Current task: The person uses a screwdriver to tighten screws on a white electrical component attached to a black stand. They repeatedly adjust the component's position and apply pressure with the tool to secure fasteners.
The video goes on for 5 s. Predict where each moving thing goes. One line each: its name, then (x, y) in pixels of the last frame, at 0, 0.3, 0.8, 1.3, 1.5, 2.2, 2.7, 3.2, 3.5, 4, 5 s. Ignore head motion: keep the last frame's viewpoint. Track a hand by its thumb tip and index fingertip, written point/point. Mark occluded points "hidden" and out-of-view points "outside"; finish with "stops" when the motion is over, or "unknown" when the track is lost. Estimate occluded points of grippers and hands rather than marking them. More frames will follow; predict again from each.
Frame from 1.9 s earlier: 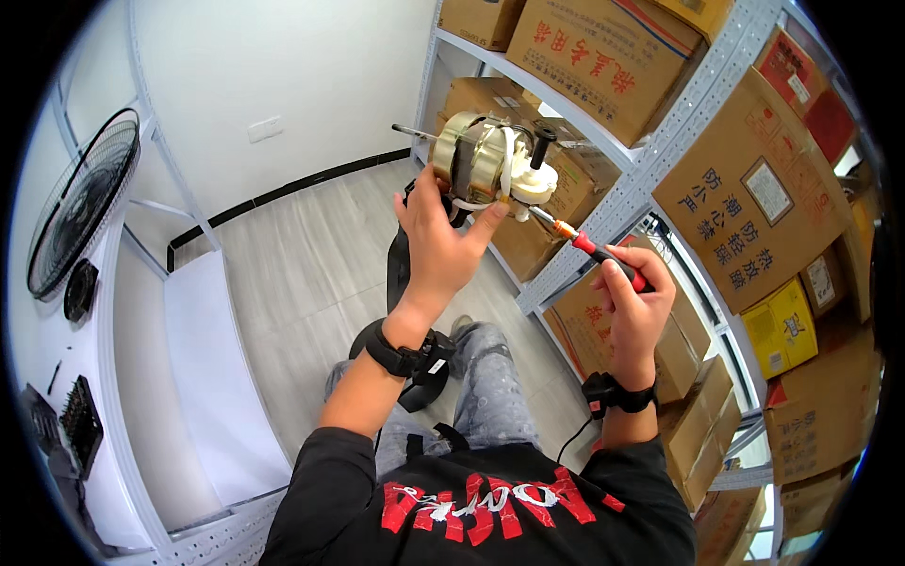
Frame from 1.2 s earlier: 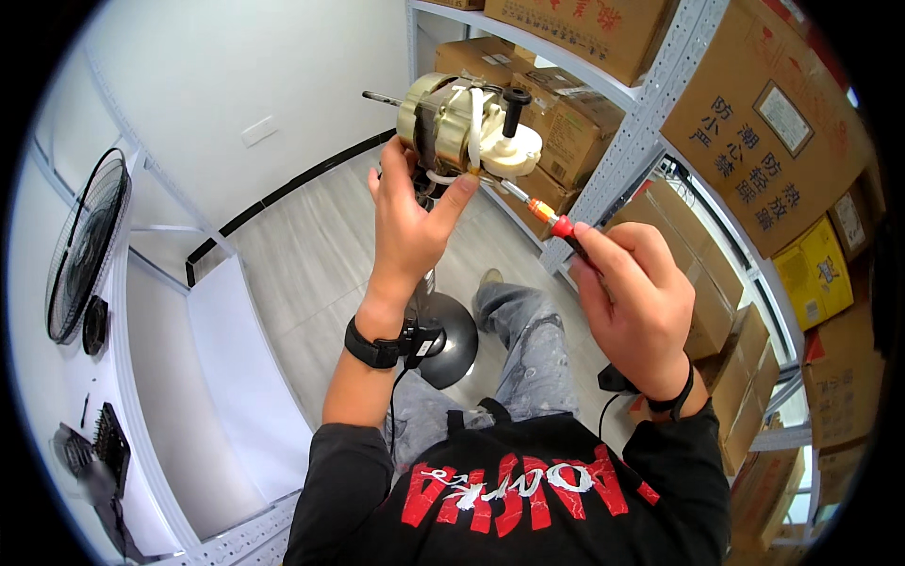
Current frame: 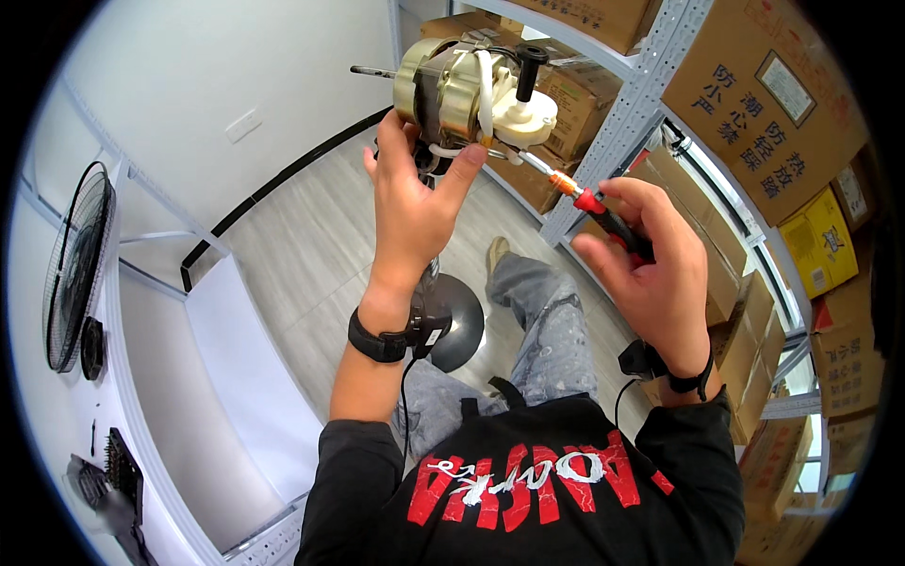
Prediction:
red and black screwdriver: (585, 201) (587, 197) (582, 200) (582, 206) (582, 205) (566, 213) (566, 213) (581, 205) (591, 203) (581, 212) (547, 221)
fan motor on black pedestal stand: (458, 96) (458, 94) (455, 96) (457, 101) (459, 101) (450, 103) (449, 105) (458, 107) (469, 112) (464, 116) (453, 115)
left hand: (485, 148)/(426, 108) (485, 149)/(426, 107) (483, 152)/(422, 107) (479, 161)/(423, 104) (482, 163)/(422, 102) (474, 167)/(415, 102) (474, 171)/(415, 103) (485, 171)/(419, 100) (485, 177)/(422, 102) (478, 181)/(422, 106) (475, 181)/(413, 102)
right hand: (600, 227)/(607, 197) (606, 225)/(612, 204) (613, 237)/(609, 207) (610, 239)/(606, 206) (606, 236)/(607, 205) (585, 236)/(588, 215) (585, 239)/(586, 218) (588, 233)/(590, 202) (598, 226)/(594, 195) (592, 231)/(588, 201) (561, 245)/(575, 234)

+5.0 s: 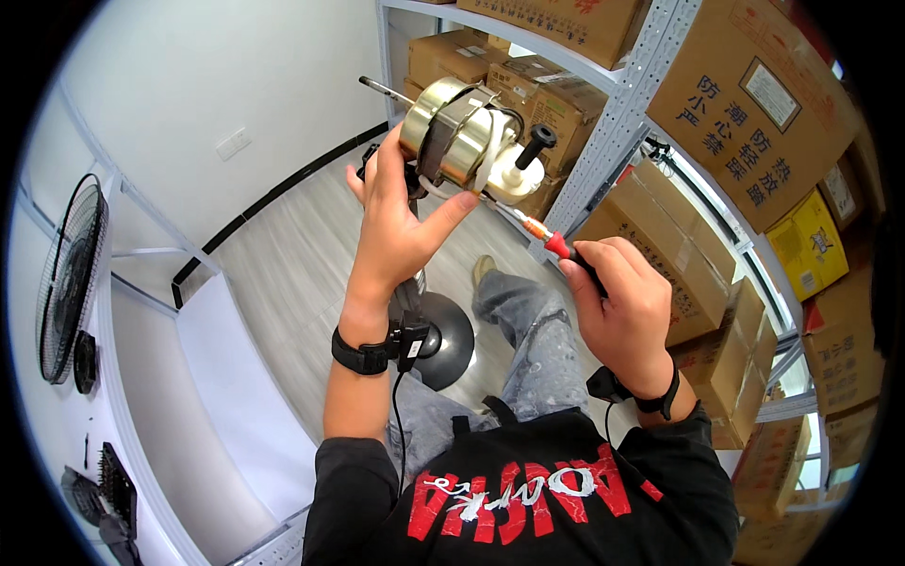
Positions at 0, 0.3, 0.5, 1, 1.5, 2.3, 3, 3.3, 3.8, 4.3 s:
red and black screwdriver: (556, 243) (546, 248) (548, 240) (541, 237) stops
right hand: (569, 266)/(583, 255) (565, 278)/(572, 256) (572, 269)/(573, 251) (556, 271)/(560, 242) (554, 263)/(570, 251) (552, 258)/(569, 240) (547, 262)/(560, 247) (550, 261)/(568, 247) stops

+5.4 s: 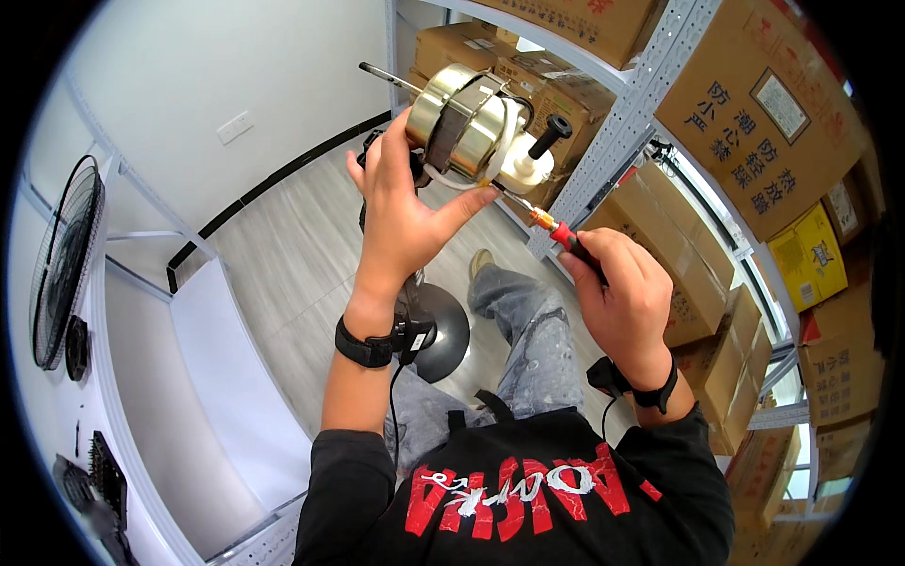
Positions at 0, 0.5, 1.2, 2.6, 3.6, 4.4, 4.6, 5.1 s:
red and black screwdriver: (561, 233) (560, 239) (556, 236) (553, 206) (568, 203) stops
fan motor on black pedestal stand: (470, 126) (470, 129) (470, 130) (460, 100) (470, 98) stops
left hand: (498, 197)/(422, 111) (496, 202)/(421, 113) (500, 202)/(426, 112) (437, 169)/(371, 151) (419, 179)/(369, 152) (386, 185)/(366, 187) (386, 176)/(382, 207) (385, 193)/(366, 202)
right hand: (571, 256)/(583, 241) (563, 260)/(578, 242) (562, 259)/(573, 242) (563, 227)/(581, 214) (582, 232)/(590, 209) stops

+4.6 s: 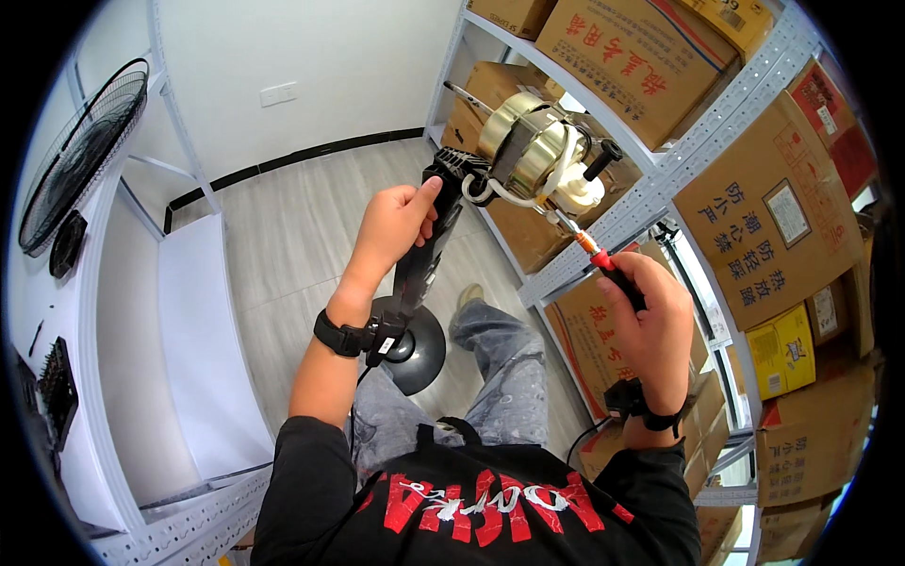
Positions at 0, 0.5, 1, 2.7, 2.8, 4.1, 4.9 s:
fan motor on black pedestal stand: (532, 150) (529, 151) (531, 157) (525, 144) stops
left hand: (440, 189)/(425, 216) (432, 204)/(412, 206) (433, 197)/(417, 191) (417, 197)/(412, 181) (423, 202)/(419, 180) (424, 182)/(403, 195) (428, 175)/(413, 189)
right hand: (605, 285)/(616, 265) (605, 285)/(615, 266) (599, 289)/(608, 271) (606, 269)/(614, 246) (605, 269)/(613, 246) (592, 271)/(602, 255) (593, 272)/(604, 255)

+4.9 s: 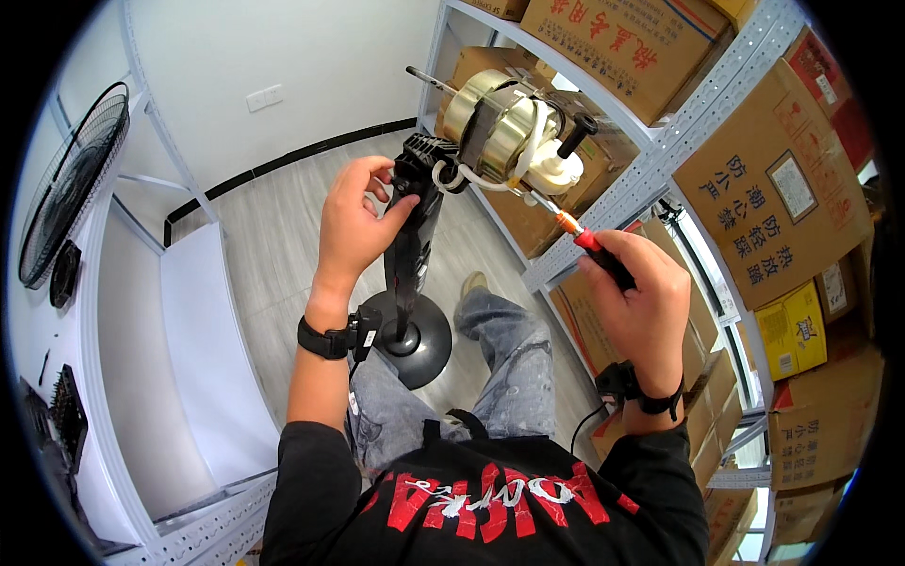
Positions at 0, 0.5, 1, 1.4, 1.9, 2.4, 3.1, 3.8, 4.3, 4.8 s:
red and black screwdriver: (585, 239) (581, 239) (580, 235) (574, 252) (575, 245) (580, 226) (459, 190) (501, 132) (512, 177) (470, 162)
fan motor on black pedestal stand: (502, 130) (500, 129) (501, 129) (500, 137) (489, 134) (420, 137) (364, 132) (367, 124) (369, 126) (388, 126)
small black wired capacitor: hidden hidden hidden hidden hidden (479, 185) (428, 185) (478, 145) (470, 176) (433, 170)
left hand: (407, 168)/(394, 184) (406, 176)/(397, 190) (444, 188)/(416, 117) (481, 168)/(451, 120) (473, 177)/(415, 123) (430, 174)/(381, 119) (382, 175)/(376, 149) (412, 179)/(383, 149) (404, 179)/(379, 147) (410, 173)/(372, 133)
right hand: (589, 260)/(599, 242) (584, 262)/(597, 243) (582, 259)/(590, 241) (567, 284)/(589, 245) (583, 281)/(592, 261) (544, 236)/(579, 233) (405, 203)/(463, 182) (461, 164)/(495, 117) (441, 203)/(475, 122) (413, 199)/(433, 129)

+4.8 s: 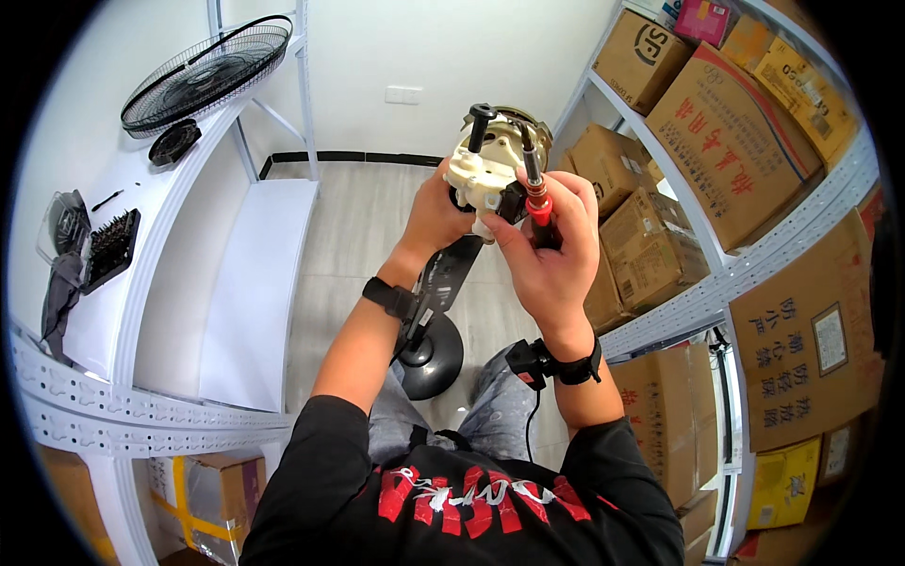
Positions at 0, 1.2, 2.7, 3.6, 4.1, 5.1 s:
red and black screwdriver: (539, 207) (536, 239) (531, 236) (518, 236) (520, 211) (586, 258)
fan motor on black pedestal stand: (493, 163) (494, 176) (500, 185) (502, 182) (488, 171) (491, 173)
small black wired capacitor: (511, 202) (518, 234) (507, 241) (501, 241) (507, 223) (499, 226)
left hand: (497, 207)/(480, 164) (495, 222)/(478, 171) (500, 213)/(483, 172) (483, 237)/(469, 166) (455, 233)/(484, 197) (462, 248)/(477, 210)
right hand: (489, 219)/(520, 173) (506, 252)/(536, 209) (500, 256)/(515, 214) (499, 252)/(505, 212) (499, 239)/(546, 178) (558, 272)/(574, 250)

